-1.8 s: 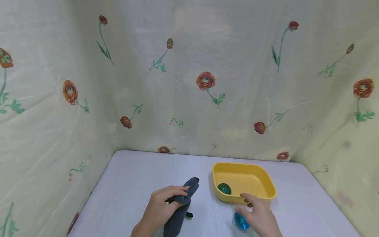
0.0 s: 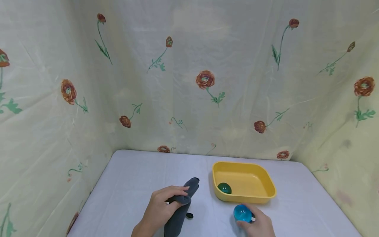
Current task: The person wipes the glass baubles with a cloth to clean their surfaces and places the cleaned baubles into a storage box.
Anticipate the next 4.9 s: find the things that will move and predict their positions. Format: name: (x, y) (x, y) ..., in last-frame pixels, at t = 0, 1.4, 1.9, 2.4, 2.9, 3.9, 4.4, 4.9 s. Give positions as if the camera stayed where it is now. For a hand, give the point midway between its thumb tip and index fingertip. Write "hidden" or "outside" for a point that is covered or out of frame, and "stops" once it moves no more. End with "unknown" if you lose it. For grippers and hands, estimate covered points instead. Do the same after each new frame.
dark gray cloth: (181, 205) (185, 206) (187, 208) (188, 208) (187, 208) (190, 205) stops
blue glass bauble: (242, 214) (216, 204) (203, 207) (201, 205) (202, 205) (203, 202) stops
left hand: (195, 193) (198, 191) (200, 193) (201, 191) (201, 193) (203, 195) (204, 196) (205, 192)
right hand: (242, 206) (218, 195) (206, 199) (205, 200) (204, 197) (207, 192) stops

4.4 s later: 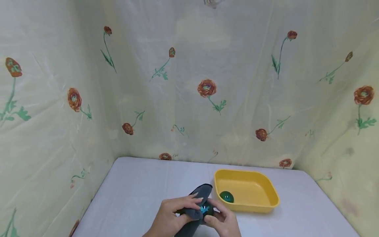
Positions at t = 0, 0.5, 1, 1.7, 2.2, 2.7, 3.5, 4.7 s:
right hand: (211, 197) (209, 198) (205, 201) (204, 206) (204, 204) (207, 201) (213, 197) (206, 205)

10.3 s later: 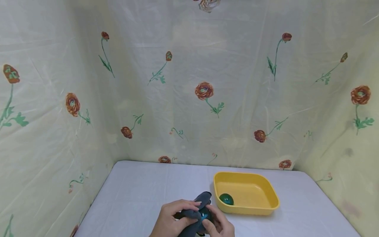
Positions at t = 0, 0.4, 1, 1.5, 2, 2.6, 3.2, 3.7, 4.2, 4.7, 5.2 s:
right hand: (209, 203) (210, 202) (208, 203) (205, 205) (203, 209) (203, 210) (204, 206) (207, 204) stops

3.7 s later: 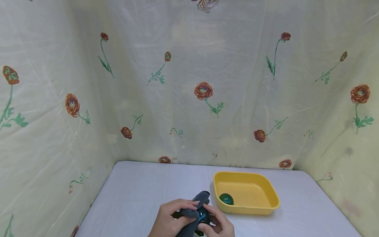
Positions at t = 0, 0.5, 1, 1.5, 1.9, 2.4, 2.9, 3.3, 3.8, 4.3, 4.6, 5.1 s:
right hand: (206, 204) (209, 203) (209, 203) (207, 203) (205, 206) (203, 210) (204, 211) (204, 207) (208, 204) (210, 203) (209, 204) (206, 206)

